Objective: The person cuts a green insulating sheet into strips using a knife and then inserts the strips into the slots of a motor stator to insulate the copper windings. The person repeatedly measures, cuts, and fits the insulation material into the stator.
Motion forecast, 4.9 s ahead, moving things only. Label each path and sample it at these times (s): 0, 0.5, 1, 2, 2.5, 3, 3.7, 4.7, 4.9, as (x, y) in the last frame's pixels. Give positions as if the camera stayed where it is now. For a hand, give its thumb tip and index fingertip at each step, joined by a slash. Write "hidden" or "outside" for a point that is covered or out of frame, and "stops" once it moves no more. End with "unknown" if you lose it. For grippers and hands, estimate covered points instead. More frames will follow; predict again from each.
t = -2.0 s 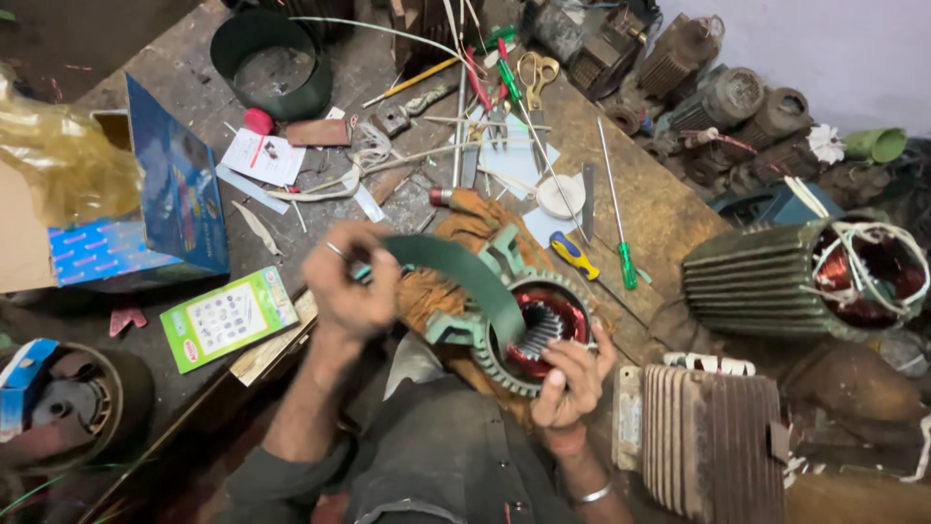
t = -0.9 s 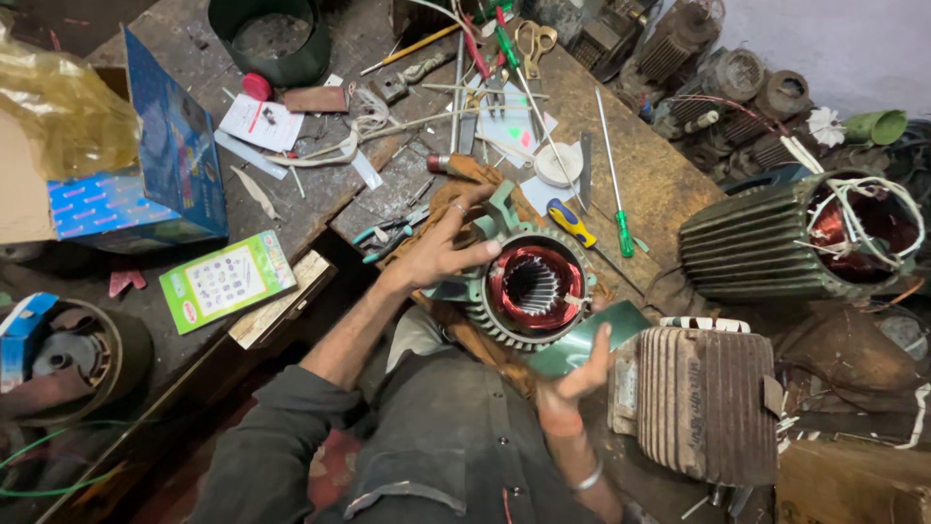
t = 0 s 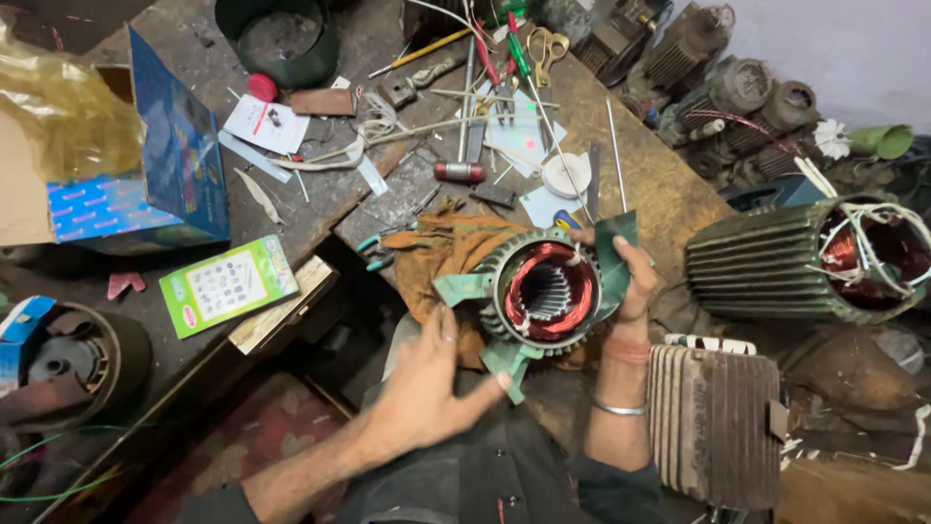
green insulating sheet strip: (614, 259) (619, 312) (655, 305) (639, 315) (605, 343) (594, 310) (582, 318) (587, 359) (594, 350)
left hand: (499, 383)/(441, 304) (487, 288)/(475, 261) (546, 335)/(507, 271) (582, 322)/(545, 240) (488, 299)/(507, 287) (507, 307)/(508, 294) (489, 304)/(493, 287) (526, 295)/(566, 305) (521, 296)/(550, 302)
right hand: (623, 232)/(581, 226) (654, 297)/(628, 269) (683, 292)/(663, 267) (672, 296)/(645, 271) (586, 338)/(587, 319) (586, 320)/(589, 309) (576, 334)/(579, 316) (586, 336)/(622, 334) (579, 347)/(625, 341)

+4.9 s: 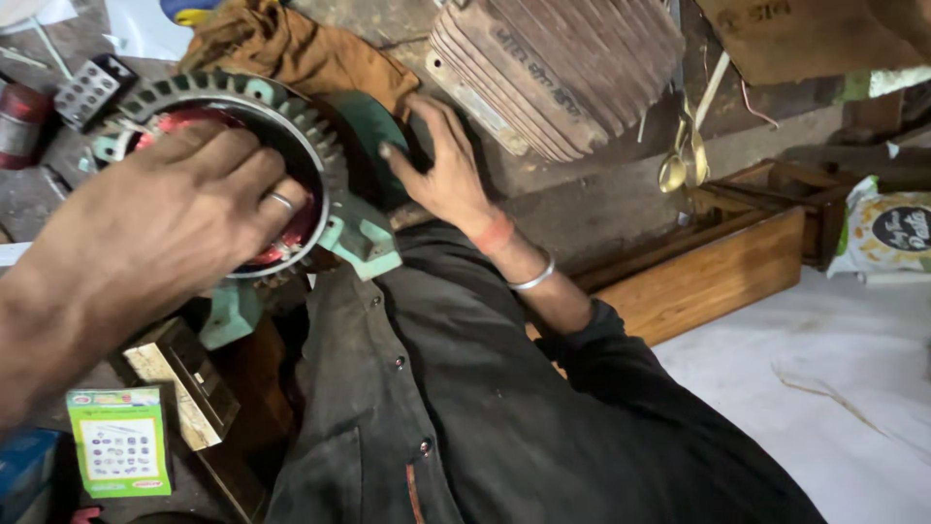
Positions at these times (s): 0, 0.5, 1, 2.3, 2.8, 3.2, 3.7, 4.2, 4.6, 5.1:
left hand: (228, 213)/(265, 170) (227, 222)/(267, 193) (165, 248)/(87, 114) (208, 238)/(114, 175) (267, 199)/(129, 145) (312, 169)/(142, 124) (305, 171)/(113, 138) (303, 169)/(132, 126) (300, 171)/(134, 129) (292, 165)/(126, 131)
right hand: (373, 142)/(398, 75) (403, 195)/(421, 135) unknown

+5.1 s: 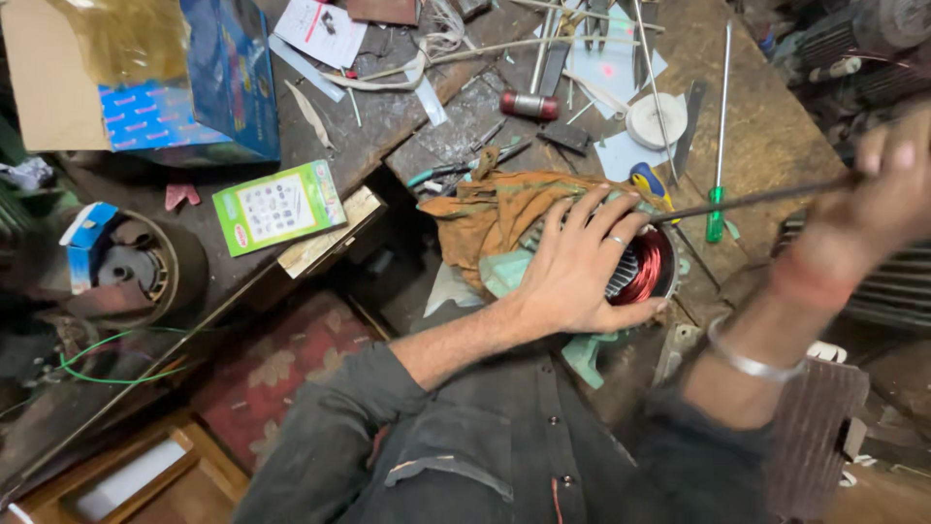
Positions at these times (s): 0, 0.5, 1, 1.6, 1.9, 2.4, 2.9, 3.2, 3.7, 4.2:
long screwdriver with red handle: (844, 182) (822, 200) (771, 270) (737, 335) (853, 348) (757, 425) (709, 428) (680, 398) (739, 321) (845, 463)
left hand: (657, 305)/(638, 212) (651, 306)/(634, 214) (657, 308)/(635, 214) (655, 307)/(642, 221) (644, 308)/(637, 214) (607, 271)/(624, 219) (601, 267)/(616, 221) (601, 269)/(616, 216) (596, 268)/(616, 216) (596, 320)/(610, 261)
right hand: outside/(928, 146) outside (880, 263)/(832, 266) (824, 369)/(780, 346) outside/(913, 427) outside/(883, 508) outside outside/(769, 483) (841, 303)/(803, 293) (930, 469)/outside

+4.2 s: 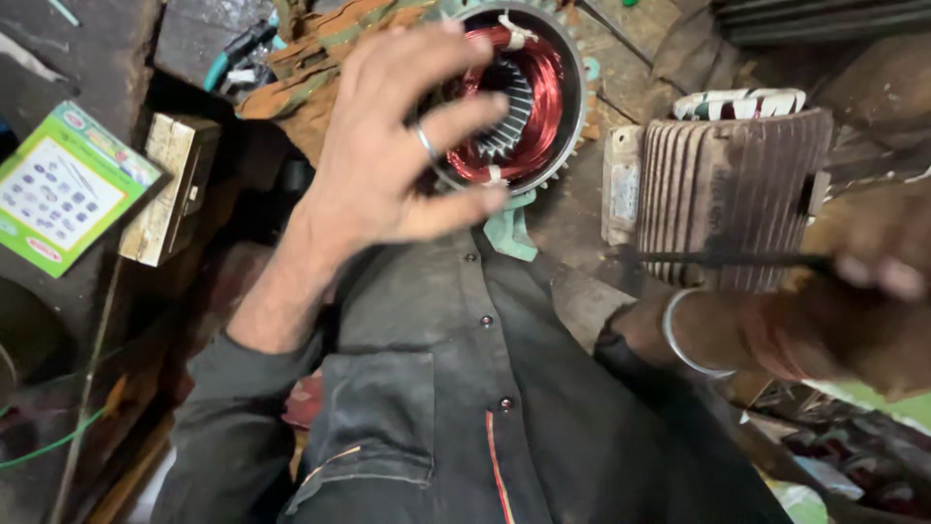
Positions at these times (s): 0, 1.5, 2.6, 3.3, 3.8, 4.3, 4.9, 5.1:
green insulating sheet strip: hidden (569, 267) (552, 92) (566, 134) (564, 158) (488, 44) (511, 52) (497, 78)
light green motor stator with copper windings: (502, 105) (498, 103) (494, 107) (502, 112) (514, 115) (508, 108) (484, 94) (488, 102)
long screwdriver with red handle: (822, 262) (595, 37) stops
left hand: (497, 192)/(486, 104) (515, 257)/(553, 219) (493, 167)/(474, 80) (450, 110)/(436, 53) (435, 81)/(452, 72) (419, 88)/(428, 80) (490, 140)/(439, 76) (545, 192)/(444, 109)
right hand: (921, 229)/outside (572, 275)/(559, 220) (556, 62)/(538, 30) (564, 77)/(533, 45) unknown

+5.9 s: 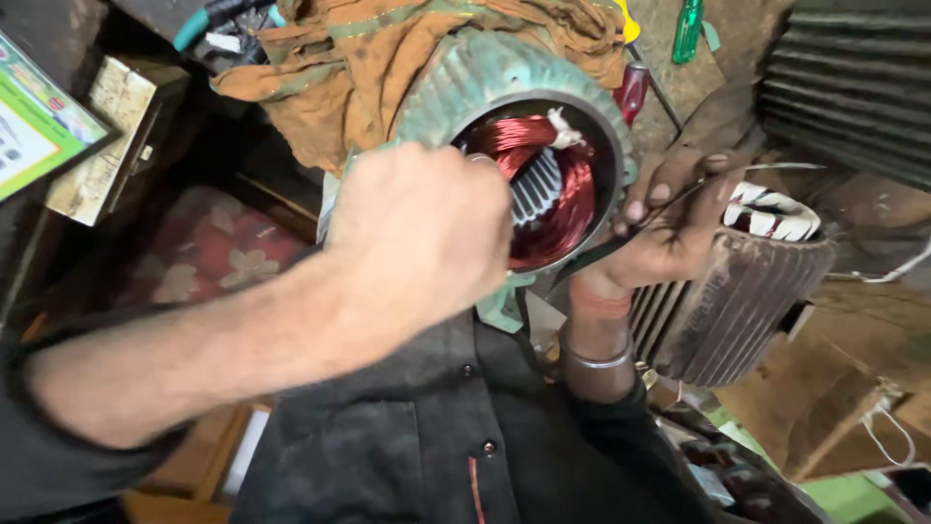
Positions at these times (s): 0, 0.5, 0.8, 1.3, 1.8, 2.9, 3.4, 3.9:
green insulating sheet strip: (647, 221) (676, 206) (646, 203) (657, 174) (661, 176) (652, 201) (674, 173) (644, 257)
light green motor stator with copper windings: (524, 175) (522, 175) (514, 180) (499, 155) (511, 164) (500, 203) (520, 170) (531, 175)
left hand: (484, 215)/(460, 219) (476, 229)/(448, 218) (433, 251)/(412, 180) (509, 212)/(542, 200) (525, 205)/(562, 195) (505, 203)/(519, 188) (517, 207)/(521, 193) unknown
right hand: (729, 188)/(700, 168) (698, 199)/(712, 163) (693, 186)/(679, 164) (692, 173)/(675, 159) (692, 162)/(653, 160) (752, 147)/(696, 165) (736, 157)/(685, 167) (691, 217)/(696, 208)

